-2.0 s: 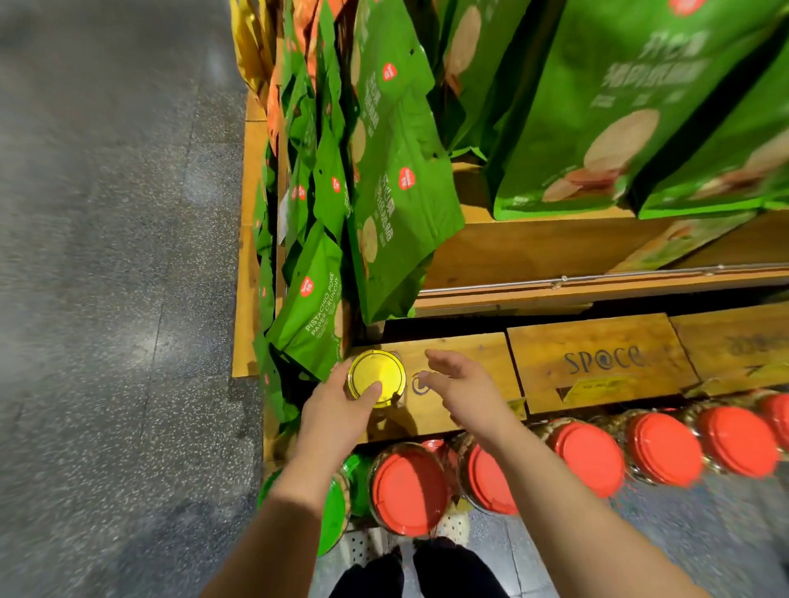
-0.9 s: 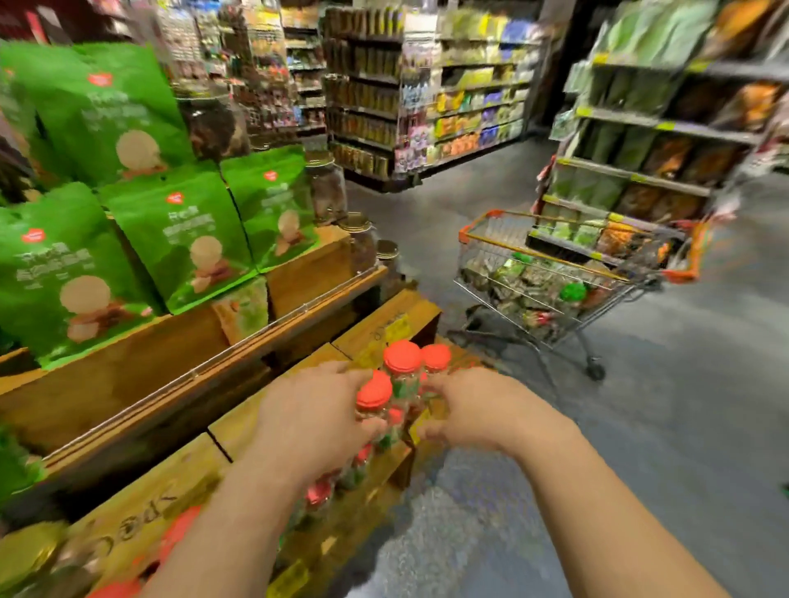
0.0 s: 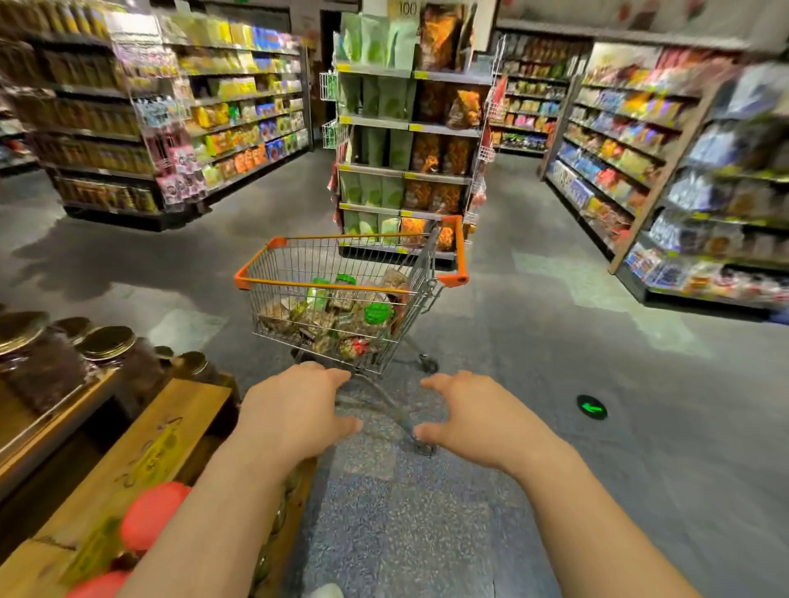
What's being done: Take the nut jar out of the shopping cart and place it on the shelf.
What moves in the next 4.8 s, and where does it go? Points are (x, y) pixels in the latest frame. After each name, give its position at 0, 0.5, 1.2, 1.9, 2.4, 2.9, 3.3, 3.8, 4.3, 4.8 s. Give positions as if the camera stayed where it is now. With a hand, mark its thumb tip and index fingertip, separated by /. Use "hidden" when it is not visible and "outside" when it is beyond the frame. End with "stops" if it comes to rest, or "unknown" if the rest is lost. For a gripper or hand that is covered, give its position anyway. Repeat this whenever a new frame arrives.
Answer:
gold-lidded clear nut jar: (394, 285) (394, 285) (394, 285) (394, 285) (394, 284) (394, 292) (395, 289) (392, 254) (386, 229) (336, 232)
left hand: (370, 417)/(356, 358) (361, 284)/(356, 263) (395, 219)/(386, 215) (382, 238)/(372, 241) (387, 261)/(375, 271) (396, 267)/(380, 286) (396, 267)/(384, 282) (391, 228)/(386, 229) (393, 200)/(383, 213) (347, 223)/(344, 212)
right hand: (414, 429)/(419, 376) (390, 308)/(403, 286) (418, 237)/(420, 231) (402, 246)/(405, 248) (391, 268)/(400, 265) (388, 275)/(401, 271) (391, 269)/(400, 269) (404, 232)/(411, 239) (399, 203)/(394, 213) (352, 202)/(339, 208)

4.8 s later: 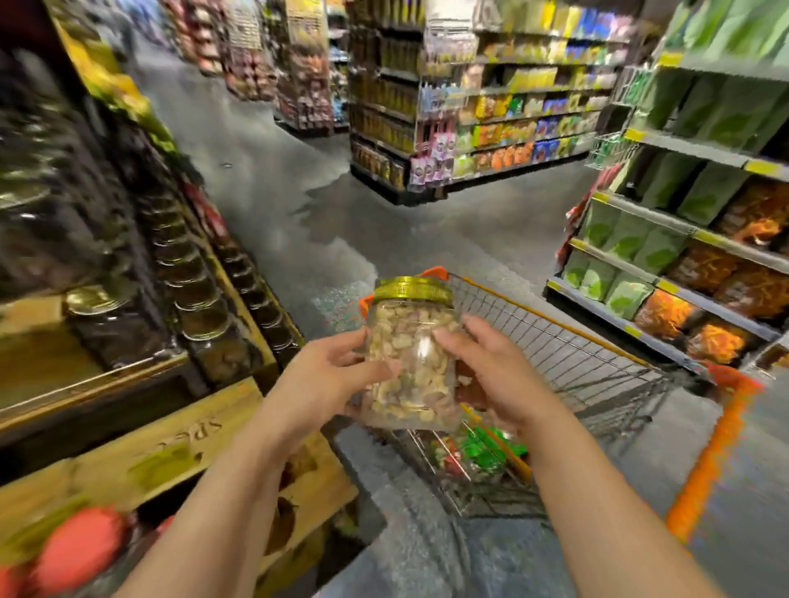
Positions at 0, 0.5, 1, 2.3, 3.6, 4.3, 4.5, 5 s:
gold-lidded clear nut jar: (411, 354) outside hidden outside outside outside stops
left hand: (399, 371)/(405, 350) outside unknown
right hand: (435, 334)/(432, 320) outside unknown

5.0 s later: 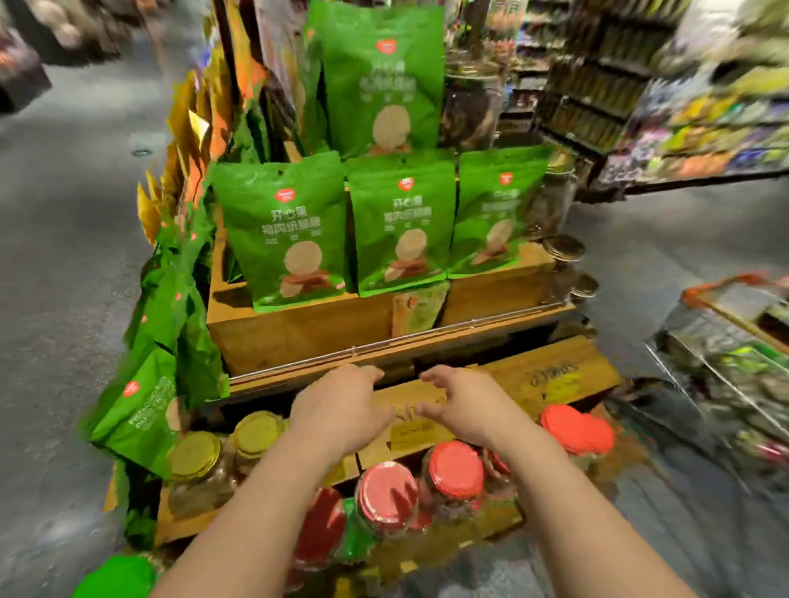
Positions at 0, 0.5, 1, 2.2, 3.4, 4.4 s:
left hand: (399, 403)/(387, 364) outside/(783, 446) outside outside outside outside
right hand: (414, 405)/(420, 373) outside outside outside outside outside

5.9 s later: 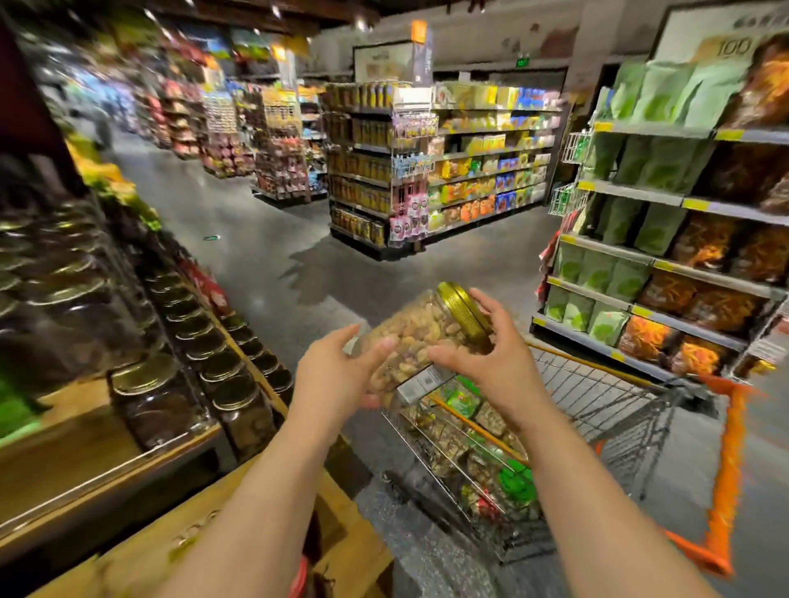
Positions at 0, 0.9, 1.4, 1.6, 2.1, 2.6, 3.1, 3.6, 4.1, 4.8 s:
gold-lidded nut jar with white label: (422, 342) outside hidden hidden hidden hidden outside outside outside outside
left hand: (395, 335)/(357, 317) outside unknown
right hand: (426, 358)/(462, 291) outside unknown

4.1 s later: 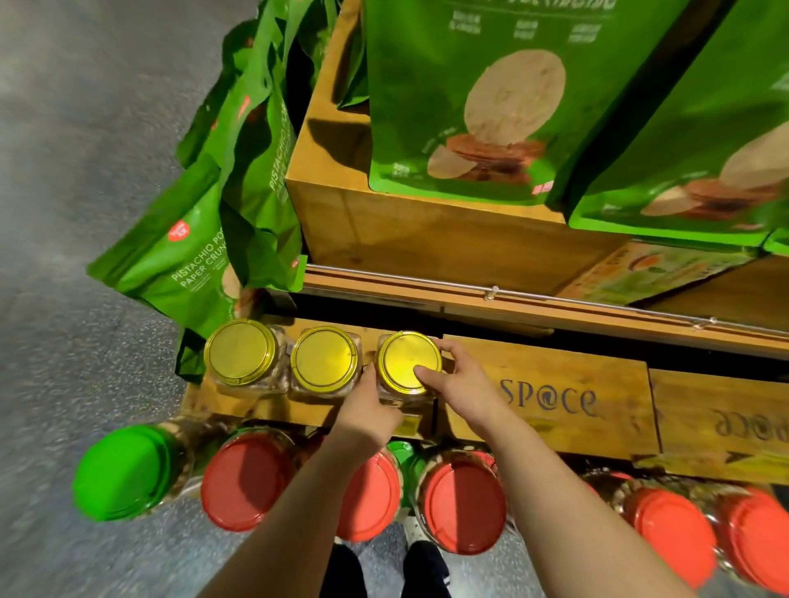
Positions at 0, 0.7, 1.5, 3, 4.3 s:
left hand: (396, 422)/(382, 363) (385, 417)/(396, 405) outside/(683, 535) unknown
right hand: (411, 371)/(425, 347) (408, 374)/(430, 348) outside unknown

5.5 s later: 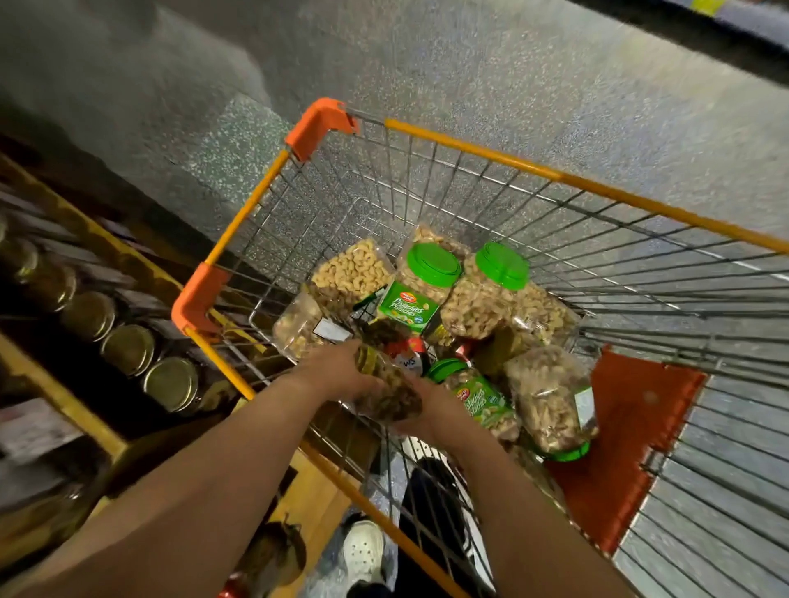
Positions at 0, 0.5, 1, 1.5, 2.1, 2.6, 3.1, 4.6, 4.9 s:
gold-lidded jar of mixed nuts: (385, 383) (383, 382) (411, 383) (268, 499) hidden hidden hidden hidden hidden
left hand: (383, 382)/(360, 342) (388, 393)/(368, 356) (428, 368)/(376, 324) (258, 470)/(175, 401) unknown
right hand: (390, 428)/(394, 370) (369, 430)/(385, 377) (388, 435)/(412, 380) outside/(308, 473) unknown

